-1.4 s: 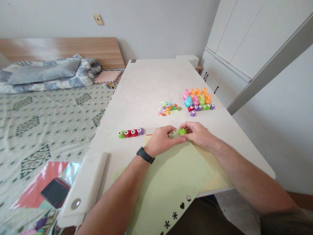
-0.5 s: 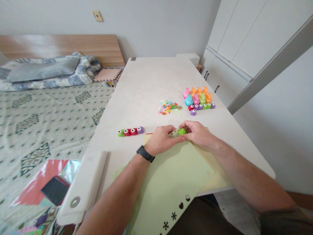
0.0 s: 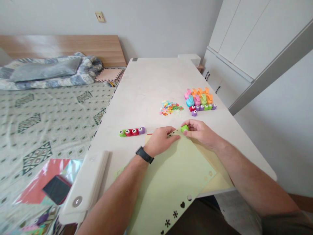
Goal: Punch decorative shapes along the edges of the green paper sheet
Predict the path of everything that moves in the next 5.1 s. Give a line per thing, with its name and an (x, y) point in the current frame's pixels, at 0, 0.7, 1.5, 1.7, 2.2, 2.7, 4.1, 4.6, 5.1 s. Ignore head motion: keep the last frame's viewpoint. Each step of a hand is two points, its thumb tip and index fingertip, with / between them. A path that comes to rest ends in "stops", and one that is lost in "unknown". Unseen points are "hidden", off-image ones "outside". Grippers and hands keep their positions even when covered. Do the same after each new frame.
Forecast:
small green craft punch: (184, 129) (190, 121) (187, 119) (188, 119) (189, 118) (189, 118) (194, 115) (211, 108) (201, 113)
left hand: (181, 137)/(178, 136) (178, 135)/(177, 137) (177, 135)/(178, 137) (179, 137)/(179, 137) (183, 142)/(182, 142) (181, 142)/(181, 141) (179, 137)/(174, 141) stops
right hand: (183, 133)/(182, 128) (191, 117)/(188, 122) (188, 118)/(186, 120) (189, 118)/(187, 120) (190, 117)/(189, 119) (190, 117)/(189, 118) (196, 113)/(193, 114) (209, 106)/(212, 106) (202, 110)/(203, 111)

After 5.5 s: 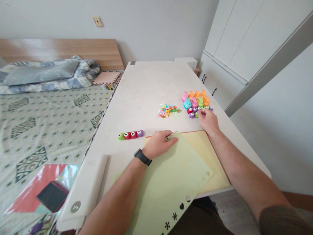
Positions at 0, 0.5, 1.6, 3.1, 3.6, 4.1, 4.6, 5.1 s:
small green craft punch: (121, 136) (121, 136) (121, 136) (121, 136) (121, 136) (119, 137) (133, 107) (185, 129)
right hand: (198, 112)/(199, 114) (198, 115)/(199, 113) (200, 118)/(198, 113) (203, 115)/(206, 108) (152, 122)/(149, 114) (120, 138)/(122, 135) (132, 110)/(136, 107) (185, 136)/(184, 127)

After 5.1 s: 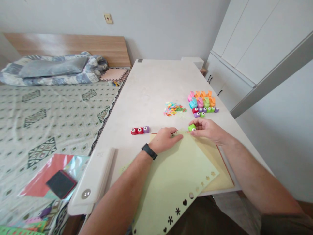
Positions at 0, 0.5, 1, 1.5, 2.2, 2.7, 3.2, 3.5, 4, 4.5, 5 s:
small green craft punch: (192, 128) (192, 132) (190, 134) stops
right hand: (191, 134)/(190, 126) (190, 138)/(189, 130) (189, 141)/(187, 132) (188, 142)/(187, 133) (187, 142)/(185, 132) (187, 141)/(186, 131) stops

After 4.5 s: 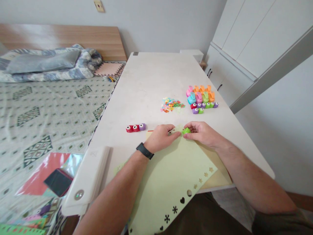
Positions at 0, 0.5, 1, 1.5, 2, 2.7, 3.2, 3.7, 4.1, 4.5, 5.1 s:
small green craft punch: (186, 131) (187, 131) (187, 131) (187, 130) (186, 130) (187, 129) (195, 120) (194, 120) (194, 121) (199, 116) (197, 116)
left hand: (180, 133)/(174, 138) (181, 132)/(175, 137) (188, 138)/(180, 131) (191, 138)/(179, 134) (191, 137)/(179, 136) (190, 137)/(179, 134) (188, 138)/(184, 133) (188, 139)/(184, 135) (185, 136)/(183, 131) (182, 135)/(180, 134) (178, 142)/(179, 142)
right hand: (183, 137)/(183, 130) (183, 137)/(184, 130) (184, 137)/(183, 131) (185, 136)/(184, 130) (185, 136)/(184, 130) (186, 135)/(184, 128) (190, 123)/(192, 119) (190, 124)/(191, 120) (190, 124)/(191, 120) (195, 118)/(196, 116) (198, 115)/(197, 115)

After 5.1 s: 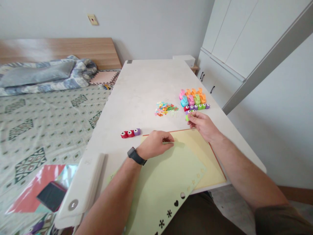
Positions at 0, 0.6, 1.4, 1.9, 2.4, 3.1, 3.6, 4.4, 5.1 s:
right hand: (189, 117)/(188, 117) (190, 113)/(186, 118) (185, 116)/(183, 121) (185, 115)/(184, 121) (188, 112)/(184, 119) (191, 109)/(186, 117) (194, 108)/(189, 114) (189, 111)/(186, 115) (184, 112)/(183, 117)

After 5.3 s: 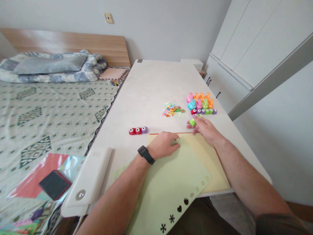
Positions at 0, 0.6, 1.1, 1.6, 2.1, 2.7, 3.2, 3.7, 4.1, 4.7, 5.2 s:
light green paper sheet: (166, 185) (166, 185) (166, 184) (166, 184) (166, 184) (166, 184) (166, 184) (167, 184) (167, 184) (170, 180) (170, 179)
small green craft punch: (193, 122) (193, 119) (198, 116) (205, 115) (205, 116) stops
right hand: (194, 117)/(191, 122) (195, 116)/(194, 121) (202, 112)/(196, 116) (210, 109)/(201, 117) (211, 109)/(201, 117) (210, 110)/(202, 116) (210, 110)/(203, 116) (209, 111)/(204, 117) (208, 112)/(204, 117) unknown

